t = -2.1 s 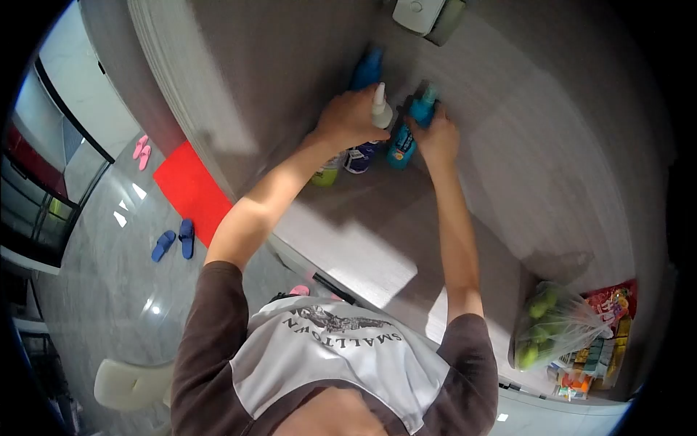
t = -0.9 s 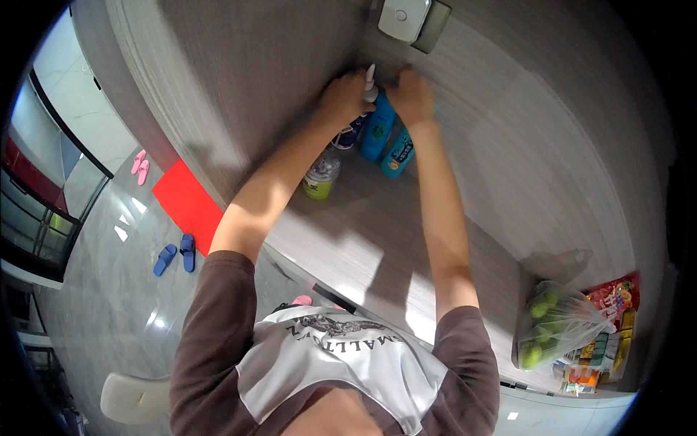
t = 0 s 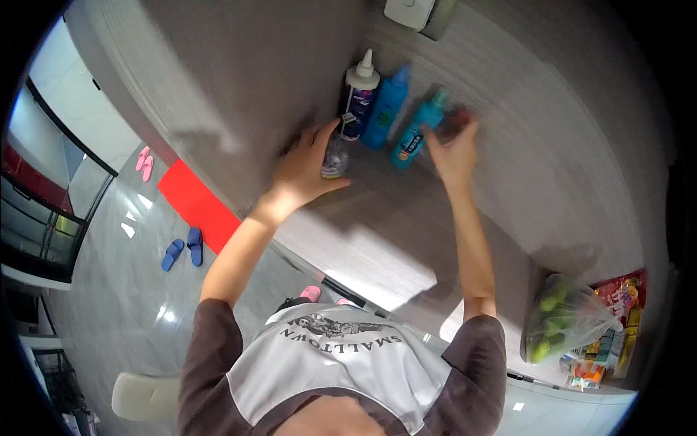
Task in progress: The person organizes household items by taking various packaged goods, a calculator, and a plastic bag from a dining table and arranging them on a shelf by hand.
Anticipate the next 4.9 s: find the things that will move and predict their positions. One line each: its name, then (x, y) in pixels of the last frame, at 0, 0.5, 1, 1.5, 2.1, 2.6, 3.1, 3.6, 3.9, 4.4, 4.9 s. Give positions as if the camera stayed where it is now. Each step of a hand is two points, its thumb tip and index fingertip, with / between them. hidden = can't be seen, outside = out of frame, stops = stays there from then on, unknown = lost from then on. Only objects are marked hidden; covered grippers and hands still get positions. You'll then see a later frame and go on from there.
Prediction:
teal spray bottle: (417, 131) (410, 117) (406, 122) stops
clear jar with green label: (332, 160) (353, 171) (416, 186) hidden hidden hidden (414, 177) stops
blue box: hidden hidden outside outside outside outside outside (347, 215) (328, 141) (334, 131) (332, 128)
small blue tube: hidden hidden hidden outside outside outside (418, 406) (302, 259) (279, 222) (322, 176) (330, 144)
left hand: (343, 176)/(336, 127) (356, 192)/(356, 142) (417, 193)/(423, 145) (420, 206)/(437, 169) outside outside (411, 421)/(416, 408) (311, 278)/(309, 264) (288, 239)/(286, 226) (327, 187)/(322, 178) (329, 169)/(324, 146)
right hand: (428, 124)/(461, 113) (397, 135)/(422, 123) (440, 342)/(456, 335) outside outside outside outside (340, 228)/(356, 199) (326, 148)/(342, 119) (337, 141)/(358, 124) (326, 149)/(336, 141)

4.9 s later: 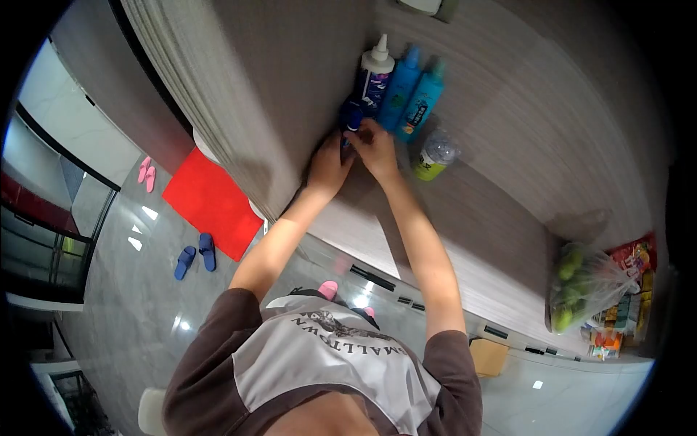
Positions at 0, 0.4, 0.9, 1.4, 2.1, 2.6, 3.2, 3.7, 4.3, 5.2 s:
clear jar with green label: (435, 156) (435, 156) (435, 156) (435, 156) (435, 156) (401, 141) (383, 134) stops
small clear bottle with white cap: outside outside outside outside outside outside outside outside outside (356, 140)
left hand: (352, 154)/(344, 132) (355, 171)/(342, 133) (355, 168)/(339, 126) (353, 169)/(342, 131) (355, 173)/(347, 146) (357, 177)/(354, 156) (357, 178)/(358, 162) (468, 353)/(472, 350) outside (366, 161)/(358, 146)
right hand: (348, 134)/(356, 126) (342, 128)/(356, 117) (342, 124)/(353, 116) (343, 128)/(357, 115) (454, 148)/(495, 132) (392, 158)/(417, 136) (395, 194)/(421, 163) outside/(398, 434) outside (419, 386)/(430, 374)

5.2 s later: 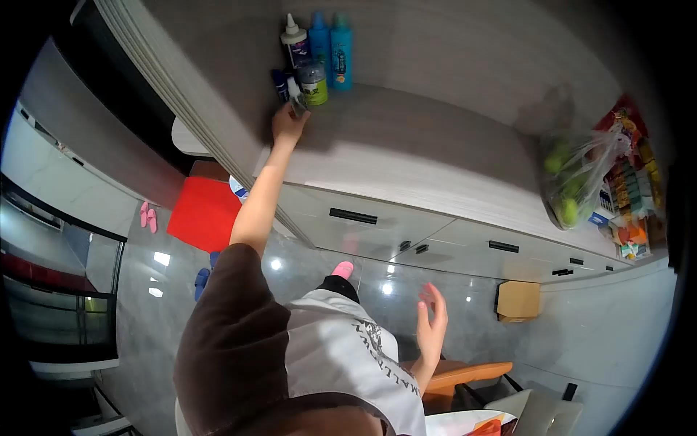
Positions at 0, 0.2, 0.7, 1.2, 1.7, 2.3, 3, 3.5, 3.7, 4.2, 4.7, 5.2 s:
clear zip bag with pink contents: outside outside outside outside outside (418, 423) (447, 426) stops
white pouch with red W logo: hidden hidden hidden outside outside outside outside outside outside outside outside (433, 427)
left hand: (308, 111)/(299, 102) (303, 105)/(291, 98) (320, 102)/(310, 94) (454, 391)/(470, 389) (450, 392)/(459, 392) (423, 433)/(425, 433) outside outside outside outside outside (450, 429)/(452, 427)
right hand: (422, 303)/(431, 287) (434, 310)/(440, 296) (448, 358)/(454, 349) (401, 434)/(401, 433) outside outside outside outside outside outside outside outside

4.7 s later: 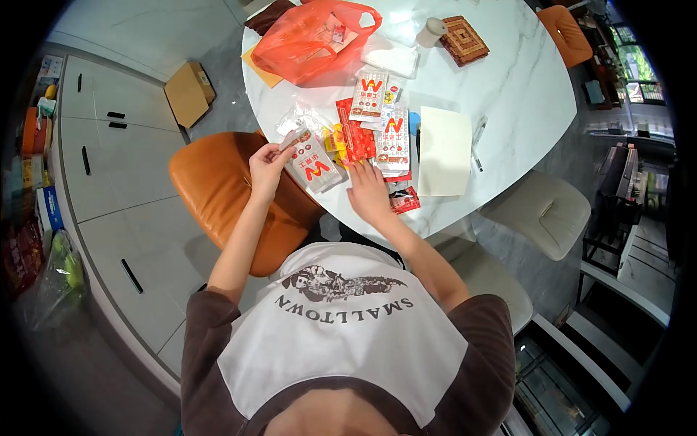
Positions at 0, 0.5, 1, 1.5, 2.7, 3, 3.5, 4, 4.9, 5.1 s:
white pouch with red W logo: (311, 161) (294, 179) (291, 184) (290, 187) (299, 192) (300, 194) (285, 199) stops
white pouch with red W logo: (393, 138) (393, 138) (390, 129) (391, 123) stops
white paper strips: hidden (366, 162) (366, 162) (366, 148) (360, 184) (356, 171) (340, 134) (342, 133) (327, 149) (331, 147)
left hand: (292, 150)/(290, 149) (272, 171)/(269, 169) (267, 176)/(265, 175) (266, 179)/(263, 178) (277, 183)/(275, 180) (281, 185)/(279, 181) (263, 191)/(262, 189) stops
right hand: (352, 189)/(353, 166) (365, 190)/(374, 167) (386, 165)/(388, 155) (365, 158)/(373, 155) (369, 205)/(367, 206) (366, 189)/(365, 189) (360, 152)/(368, 150) (348, 149)/(364, 144) (356, 164)/(367, 160) (360, 164)/(367, 162)

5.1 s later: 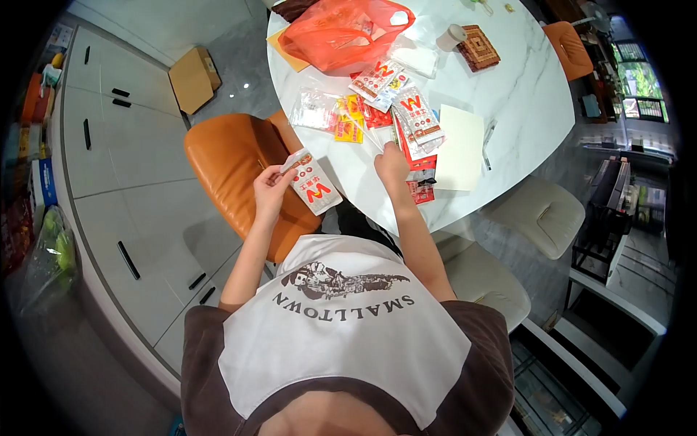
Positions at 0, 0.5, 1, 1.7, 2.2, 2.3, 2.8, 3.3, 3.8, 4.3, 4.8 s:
white pouch with red W logo: (311, 183) (365, 164) (366, 169) (370, 154) (377, 156) (376, 154) (368, 160) (365, 192) (370, 207) stops
white paper strips: (365, 131) (427, 153) (462, 181) (400, 131) (410, 121) (410, 124) (447, 143) (477, 211) (465, 236) (456, 257) (427, 209)
left hand: (294, 173)/(291, 169) (355, 157)/(351, 154) (361, 172)/(367, 163) (364, 156)/(366, 144) (385, 173)/(365, 130) (384, 172)/(366, 134) (364, 177)/(358, 145) (369, 197)/(373, 166) (377, 209)/(373, 178) (384, 216)/(377, 183) (379, 214)/(376, 176)
right hand: (381, 154)/(387, 152) (407, 158)/(404, 176) (437, 161)/(428, 170) (384, 148)/(384, 147) (387, 144)/(383, 147) (387, 144)/(385, 148) (428, 131)/(421, 138) (399, 188)/(408, 193) (373, 207)/(395, 199) (362, 228)/(384, 209) (378, 208)/(385, 189)

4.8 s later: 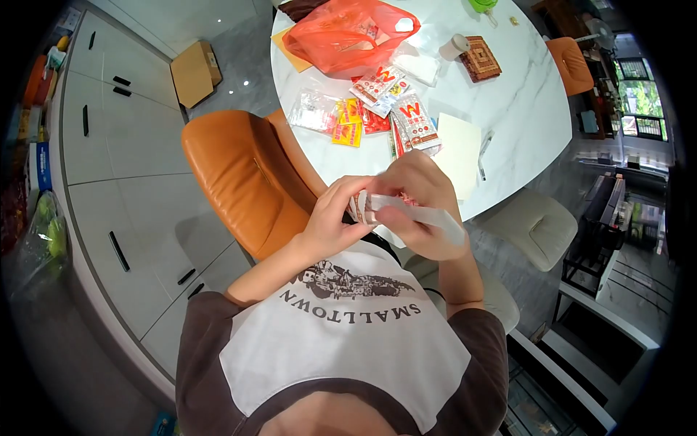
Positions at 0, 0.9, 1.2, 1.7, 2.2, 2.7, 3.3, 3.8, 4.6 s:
white pouch with red W logo: (364, 207) (365, 185) (361, 185) (367, 216) (365, 232) (355, 211) (371, 207) (355, 192) (387, 183)
white pouch with red W logo: (416, 121) (416, 121) (416, 121) (416, 121) (416, 121) (416, 121) (416, 121) (416, 121) (398, 124)
white paper strips: (423, 215) (423, 164) (417, 166) (413, 221) (415, 252) (399, 211) (404, 161) (363, 144) hidden
stack of red and white packets: (401, 142) (401, 142) (401, 142) (401, 142) (401, 142) (401, 142) (401, 142) (401, 142) (443, 138)
left hand: (374, 218)/(373, 181) (372, 198)/(362, 158) (369, 193)/(358, 155) (372, 208)/(362, 177) (373, 212)/(355, 194) (373, 205)/(350, 170) (376, 230)/(379, 203) (354, 192)/(352, 194) (387, 149)/(385, 131)
right hand: (374, 211)/(382, 193) (424, 165)/(421, 162) (419, 163)/(415, 159) (409, 215)/(409, 202) (407, 252)/(416, 242) (371, 225)/(402, 187) (391, 192)/(387, 188) (374, 188)/(375, 176) (404, 142)/(431, 130)

